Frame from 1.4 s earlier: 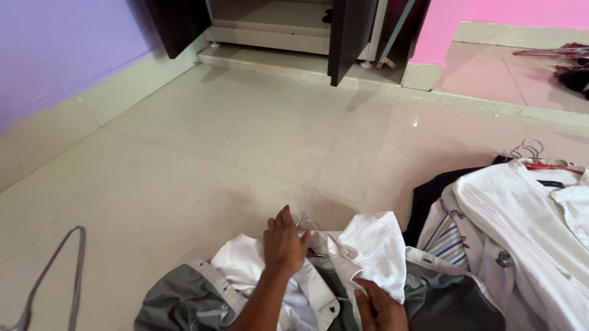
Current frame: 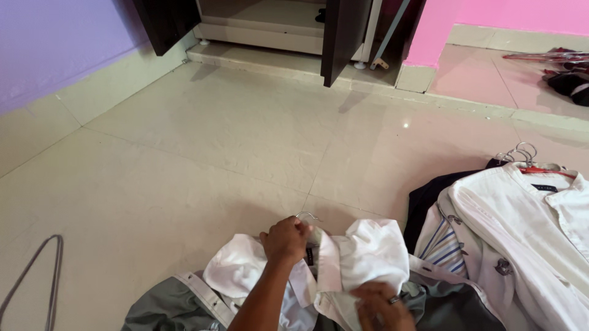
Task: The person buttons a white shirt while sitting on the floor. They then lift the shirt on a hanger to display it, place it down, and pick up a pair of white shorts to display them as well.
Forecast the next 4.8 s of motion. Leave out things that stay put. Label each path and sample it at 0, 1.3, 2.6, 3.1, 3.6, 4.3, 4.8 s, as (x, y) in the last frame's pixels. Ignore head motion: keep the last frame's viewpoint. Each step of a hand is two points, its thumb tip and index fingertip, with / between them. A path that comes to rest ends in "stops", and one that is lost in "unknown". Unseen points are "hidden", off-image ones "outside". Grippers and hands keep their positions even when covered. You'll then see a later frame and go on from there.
white collared shirt: (331, 265) (333, 232) (315, 260) (311, 262) (315, 267) (315, 268) (311, 271)
grey hanger with metal hook: (310, 230) (299, 172) (315, 249) stops
left hand: (312, 230)/(300, 231) (299, 170)/(289, 154) (310, 290)/(295, 289) (323, 304)/(307, 303) (334, 318)/(326, 302) (342, 298)/(340, 303) (338, 305)/(335, 304)
right hand: (360, 304)/(356, 294) (376, 283)/(376, 271) (332, 298)/(344, 284) (353, 294)/(357, 286) (356, 301)/(353, 288) (357, 299)/(359, 290) (353, 301)/(350, 291)

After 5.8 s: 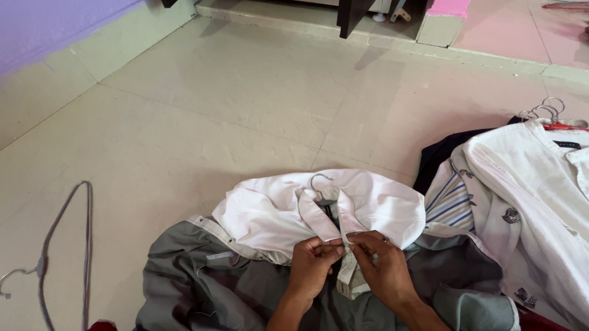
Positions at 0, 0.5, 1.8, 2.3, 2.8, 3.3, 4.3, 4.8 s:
left hand: (341, 249)/(343, 246) (341, 252)/(342, 247) (344, 248)/(342, 247) (341, 246)/(342, 248) (335, 235)/(338, 243) (338, 239)/(337, 249) (336, 257)/(339, 259) (343, 249)/(338, 250)
right hand: (353, 248)/(350, 238) (353, 250)/(349, 241) (355, 251)/(351, 244) (350, 252)/(347, 242) (345, 261)/(339, 247) (347, 253)/(350, 242) (344, 260)/(355, 241) (355, 252)/(356, 243)

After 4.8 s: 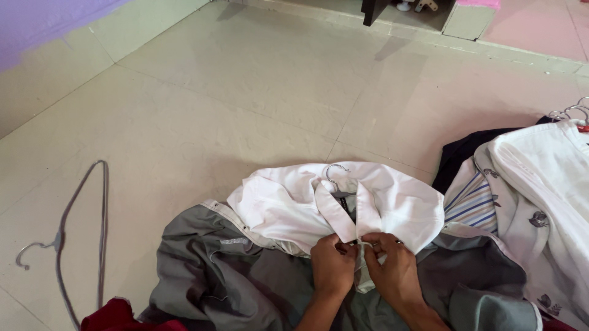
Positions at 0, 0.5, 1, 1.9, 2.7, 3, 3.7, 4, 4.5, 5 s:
left hand: (356, 244)/(350, 245) (364, 244)/(353, 244) (355, 238)/(352, 237) (358, 241)/(355, 240) (354, 234)/(355, 239) (361, 234)/(355, 242) (353, 237)/(347, 245) stops

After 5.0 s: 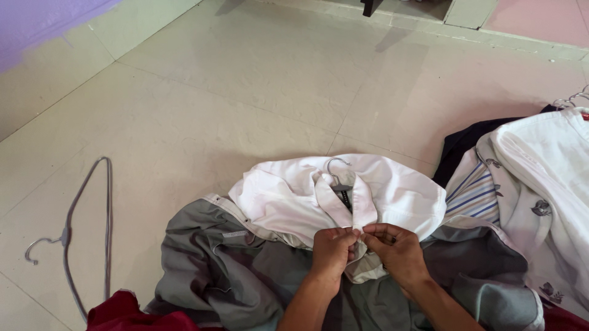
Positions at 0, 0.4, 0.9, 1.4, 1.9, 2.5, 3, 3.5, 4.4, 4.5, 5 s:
left hand: (357, 231)/(358, 239) (356, 232)/(356, 242) (355, 230)/(351, 233) (351, 231)/(342, 217) (353, 231)/(343, 216) (359, 227)/(346, 212) (361, 232)/(348, 213) (354, 231)/(344, 221) (344, 222)/(335, 221) (339, 236)/(332, 236) (337, 249)/(334, 232)
right hand: (365, 237)/(363, 234) (364, 238)/(362, 234) (363, 238)/(361, 232) (363, 243)/(361, 232) (365, 238)/(363, 228) (373, 232)/(371, 224) (367, 240)/(373, 230) (364, 245)/(369, 230) (380, 239)/(384, 234) (373, 253)/(378, 248) (353, 271)/(362, 250)

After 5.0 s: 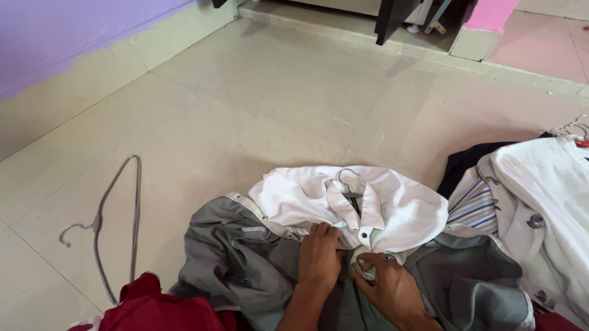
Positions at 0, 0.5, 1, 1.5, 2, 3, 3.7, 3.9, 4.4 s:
white collared shirt: (348, 211) (346, 197) (351, 209) (349, 204) (348, 205) (351, 212) (350, 212) (350, 211) (350, 200)
left hand: (340, 254)/(337, 237) (337, 213)/(334, 210) (352, 251)/(346, 245) (317, 216)/(309, 223) (320, 216)/(311, 231) (347, 266)/(350, 261) (347, 277)/(344, 275) (344, 281)/(339, 278) (382, 232)/(374, 230)
right hand: (354, 275)/(363, 255) (398, 228)/(403, 222) (384, 270)/(373, 259) (371, 275)/(374, 262) (365, 284)/(367, 251) (389, 251)/(388, 244) (373, 259)/(376, 253) (374, 257)/(377, 250) (409, 227)/(413, 224)

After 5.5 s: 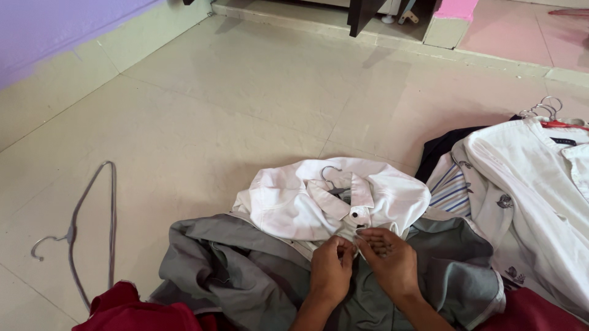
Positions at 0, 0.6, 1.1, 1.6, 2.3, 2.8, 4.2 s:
left hand: (352, 248)/(349, 249) (345, 246)/(347, 249) (344, 245)/(346, 250) (342, 241)/(346, 244) (345, 250)/(338, 238) (346, 245)/(339, 238) (344, 242)/(344, 242)

